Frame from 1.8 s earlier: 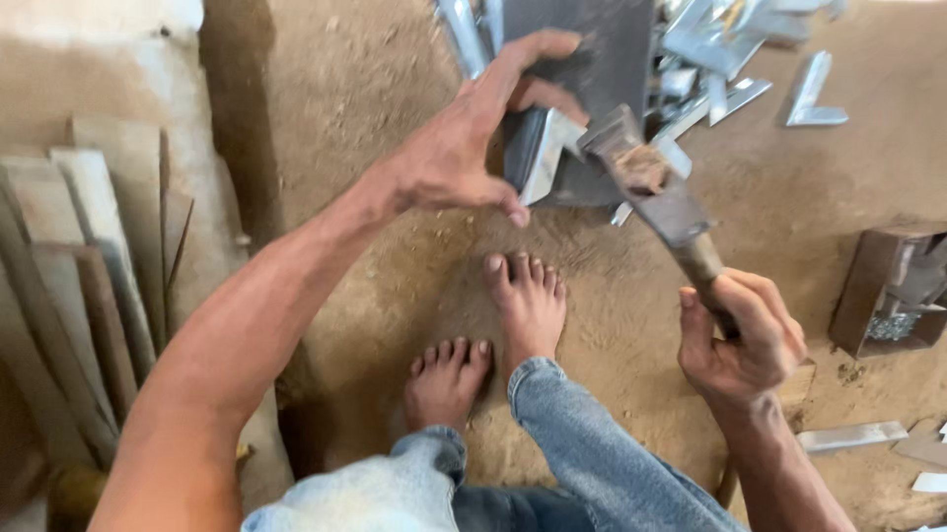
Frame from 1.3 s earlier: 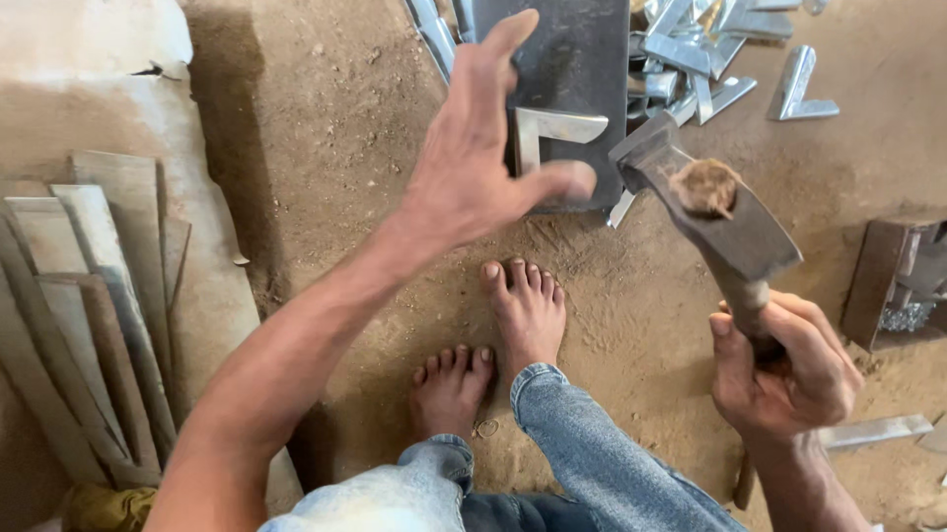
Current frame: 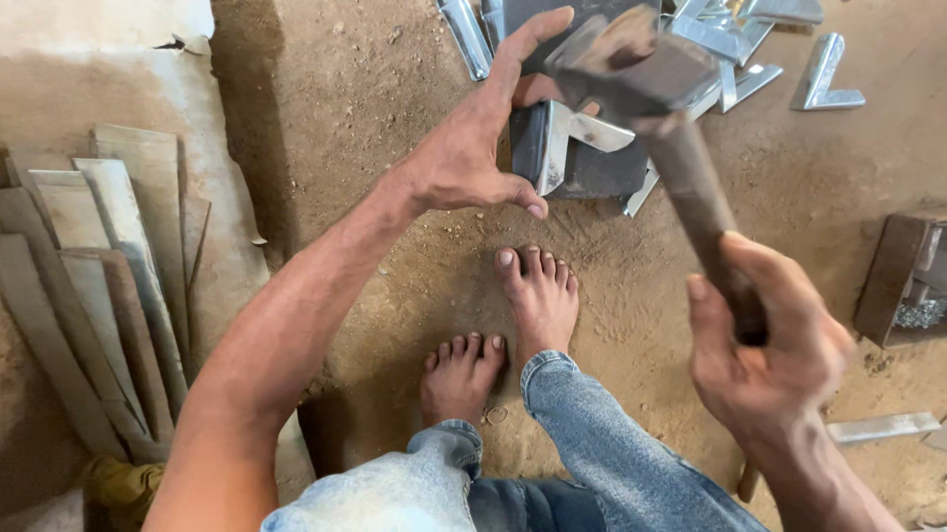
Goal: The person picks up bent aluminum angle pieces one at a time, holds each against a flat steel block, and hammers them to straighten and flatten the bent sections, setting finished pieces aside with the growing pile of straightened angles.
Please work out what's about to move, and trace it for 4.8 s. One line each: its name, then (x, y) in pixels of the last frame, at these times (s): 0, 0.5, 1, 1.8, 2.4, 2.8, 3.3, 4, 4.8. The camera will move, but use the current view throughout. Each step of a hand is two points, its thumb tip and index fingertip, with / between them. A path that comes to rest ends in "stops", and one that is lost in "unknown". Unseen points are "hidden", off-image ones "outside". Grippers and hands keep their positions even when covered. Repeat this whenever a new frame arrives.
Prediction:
hammer with wooden handle: (678, 163) (659, 205) (593, 243) (624, 265) (658, 239) (634, 239) (604, 248) (629, 255) (602, 236)
L-shaped shiny metal angle piece: (565, 133) (520, 198) (513, 160) (497, 210) (506, 201) (507, 173) (497, 166) (510, 178) (507, 176)
left hand: (551, 228)/(559, 12) (543, 224)/(528, 179) (529, 205)/(507, 113) (525, 240)/(490, 177) (520, 231)/(493, 180) (538, 211)/(499, 143) (560, 145)/(541, 60) (550, 210)/(507, 119) (548, 204)/(524, 105)
right hand: (694, 267)/(729, 219) (690, 307)/(720, 266) (647, 300)/(651, 272) (671, 341)/(695, 310) (678, 319)/(708, 281) (663, 318)/(687, 281) (648, 309)/(656, 281) (664, 332)/(690, 300) (642, 303)/(650, 270)

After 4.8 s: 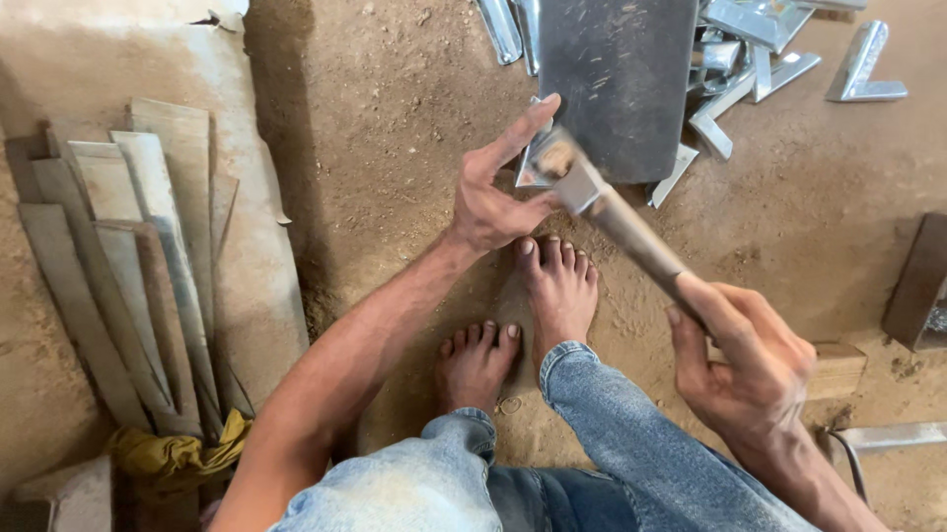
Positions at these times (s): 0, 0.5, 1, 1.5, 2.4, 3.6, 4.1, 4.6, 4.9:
hammer with wooden handle: (624, 229) (667, 287) (601, 293) (575, 233) stops
L-shaped shiny metal angle piece: (530, 166) (482, 187) (723, 109) (679, 198) stops
shiny notched metal angle piece: (500, 28) (500, 28) (500, 28) (500, 28) (500, 28) (403, 155) (517, 238) (570, 263) (575, 282)
left hand: (574, 192)/(555, 88) (455, 167)/(489, 146) (657, 268)/(647, 149) (518, 321)/(505, 285) (476, 144)/(483, 90) (431, 178)/(423, 167) (507, 193)/(523, 186) (566, 345)/(568, 201) (556, 331)/(579, 234)
right hand: (669, 295)/(680, 260) (677, 335)/(706, 318) (562, 316)/(567, 294) (501, 283)/(486, 257) (496, 327)/(495, 313) (557, 300)/(554, 264) (539, 278)/(554, 236) (554, 295)/(556, 278) (565, 312)/(545, 318)

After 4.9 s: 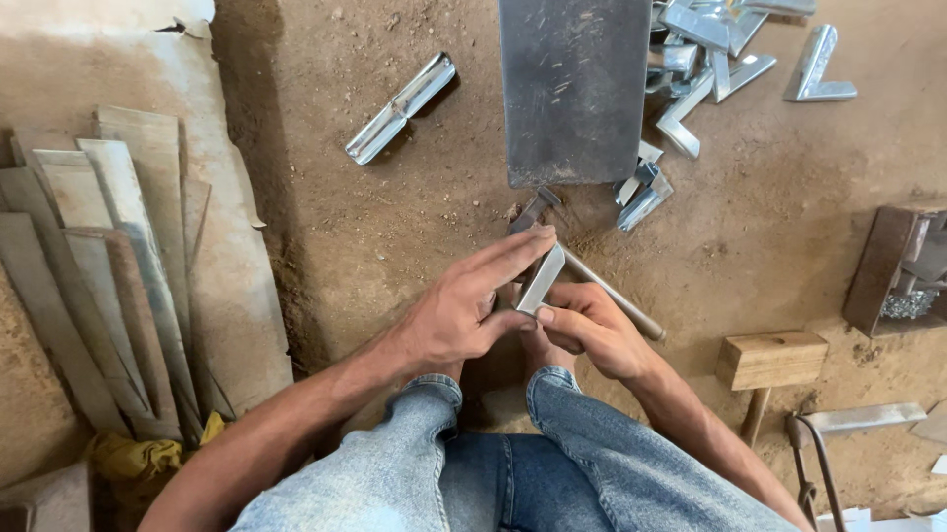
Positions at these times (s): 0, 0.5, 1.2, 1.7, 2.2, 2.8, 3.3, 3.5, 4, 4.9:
hammer with wooden handle: (589, 276) (579, 277) (588, 253) (587, 231) (575, 243) (728, 244) (765, 195) (712, 204) (712, 190) (655, 196)
shiny notched metal angle piece: (540, 282) (524, 183) (510, 154) (511, 158) (515, 147) (565, 45) (576, 149) (561, 189) (546, 97) (541, 105)
left hand: (532, 329)/(551, 235) (535, 209)/(503, 117) (529, 203)/(519, 88) (532, 194)/(520, 90) (527, 196)/(514, 98) (597, 110)/outside (585, 222)/(587, 95) (559, 262)/(571, 158) (551, 220)/(564, 23) (536, 215)/(559, 21)
right hand: (542, 311)/(523, 317) (624, 335)/(640, 318) (649, 328)/(670, 297) (649, 328)/(671, 294) (644, 328)/(658, 296) (680, 330)/(740, 294) (768, 350)/(816, 295) (758, 346)/(791, 285) (744, 314)/(790, 269) (667, 283)/(689, 266)

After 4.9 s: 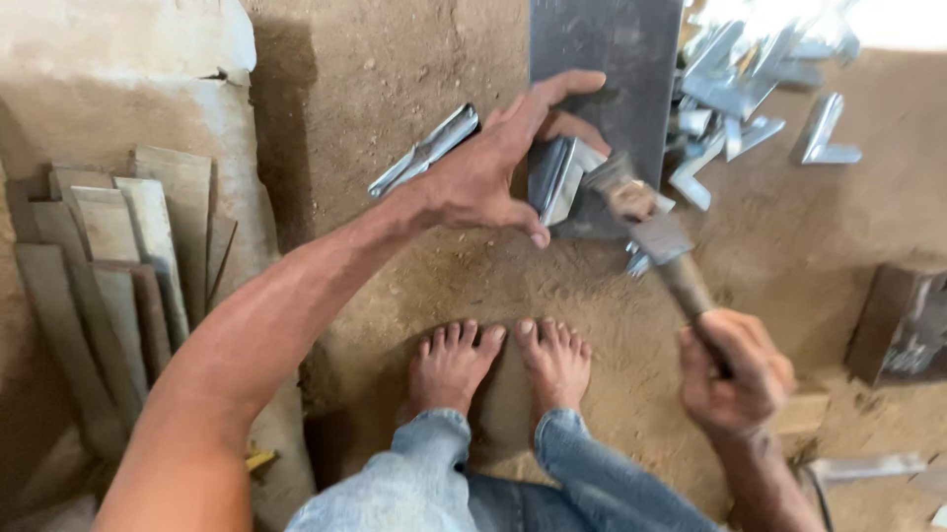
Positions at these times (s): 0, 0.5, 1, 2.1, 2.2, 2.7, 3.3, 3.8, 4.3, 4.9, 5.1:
hammer with wooden handle: (675, 266) (726, 330) (636, 270) (721, 234) (685, 238) (603, 275) (631, 304) (587, 293) (593, 329) (584, 341) (584, 341)
shiny notched metal angle piece: (567, 170) (581, 161) (578, 170) (486, 208) (521, 225) (521, 204) (519, 220) (531, 205) (657, 218) (721, 195) (721, 195)
shiny notched metal angle piece: (423, 151) (423, 151) (423, 151) (423, 151) (423, 151) (423, 151) (423, 151) (423, 151) (423, 151) (471, 271) (547, 296)
left hand: (550, 261)/(581, 84) (649, 220)/(624, 45) (556, 270)/(569, 93) (557, 281)/(526, 191) (563, 294)/(548, 227) (550, 242)/(521, 150) (545, 253)/(541, 187) (544, 247)/(546, 156) (573, 263)/(560, 147) (475, 294)/(464, 216) (542, 311)/(552, 256)
right hand: (674, 331)/(696, 316) (714, 364)/(750, 357) (661, 327)/(678, 314) (714, 336)/(760, 292) (693, 346)/(730, 303) (644, 354)/(649, 321) (677, 382)/(696, 354) (646, 359)/(649, 330) (620, 389)/(641, 366) (569, 368)/(611, 292) (539, 335)/(567, 282)

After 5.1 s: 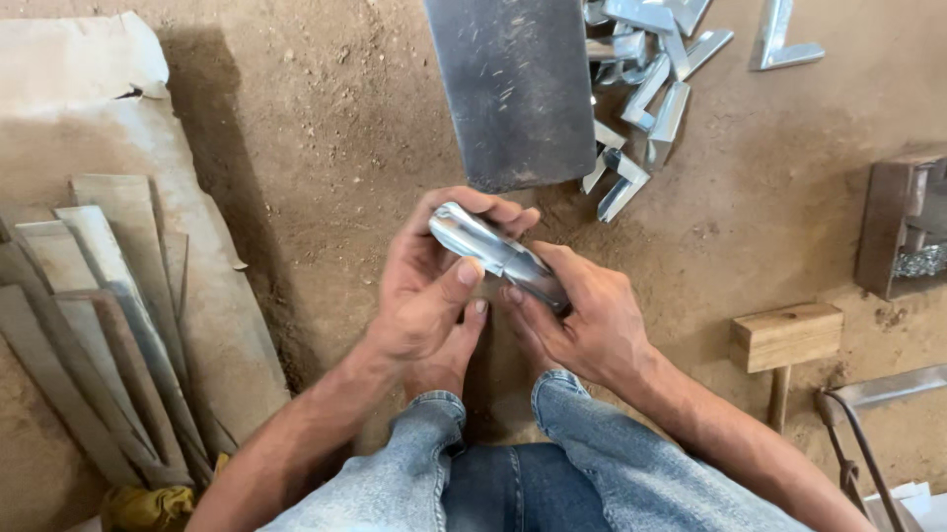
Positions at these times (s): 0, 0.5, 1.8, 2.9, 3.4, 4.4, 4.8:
hammer with wooden handle: (543, 294) (543, 294) (595, 274) (593, 209) (681, 212) (727, 183) (626, 125)
shiny notched metal angle piece: (496, 256) (545, 287) (480, 175) (483, 176) (511, 91) (495, 92) (488, 106)
left hand: (476, 267)/(484, 212) (553, 266)/(548, 238) (496, 215)/(431, 88) (498, 207)/(457, 90) (555, 176)/outside (532, 200)/(482, 39) (515, 212)/outside
right hand: (503, 298)/(521, 240) (522, 301)/(532, 289) (644, 349)/(670, 311) (645, 292)/(664, 250) (687, 292)/(732, 239) (756, 287)/(798, 224) (672, 222)/(707, 162)

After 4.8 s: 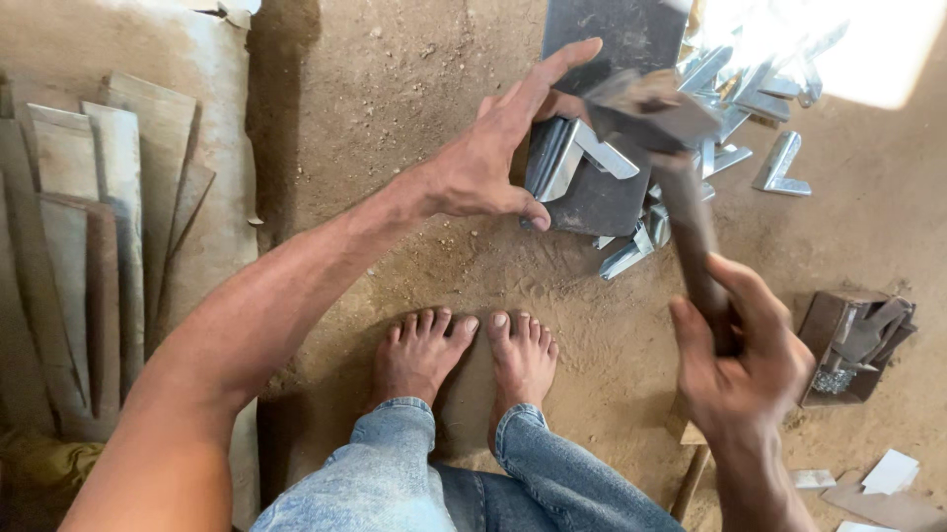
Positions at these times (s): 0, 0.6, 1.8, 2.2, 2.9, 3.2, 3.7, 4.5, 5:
hammer with wooden handle: (684, 207) (656, 186) (702, 306) (682, 281) (651, 208) (639, 201) (612, 274) (581, 274) (609, 295)
shiny notched metal angle piece: (571, 149) (572, 153) (582, 149) (578, 152) (571, 166) (569, 166) (516, 222) (515, 194) (518, 201)
left hand: (564, 251)/(597, 34) (568, 252)/(606, 32) (633, 190)/(611, 35) (549, 250)/(581, 61) (541, 256)/(586, 70) (539, 249)/(590, 69) (535, 243)/(522, 184) (534, 225)/(521, 133) (543, 233)/(555, 184)
right hand: (683, 298)/(732, 257) (668, 287)/(700, 237) (686, 348)/(713, 337) (676, 310)/(689, 306) (664, 301)/(700, 250) (658, 302)/(688, 258) (641, 358)/(664, 320) (611, 346)/(627, 310) (631, 367)/(649, 338)

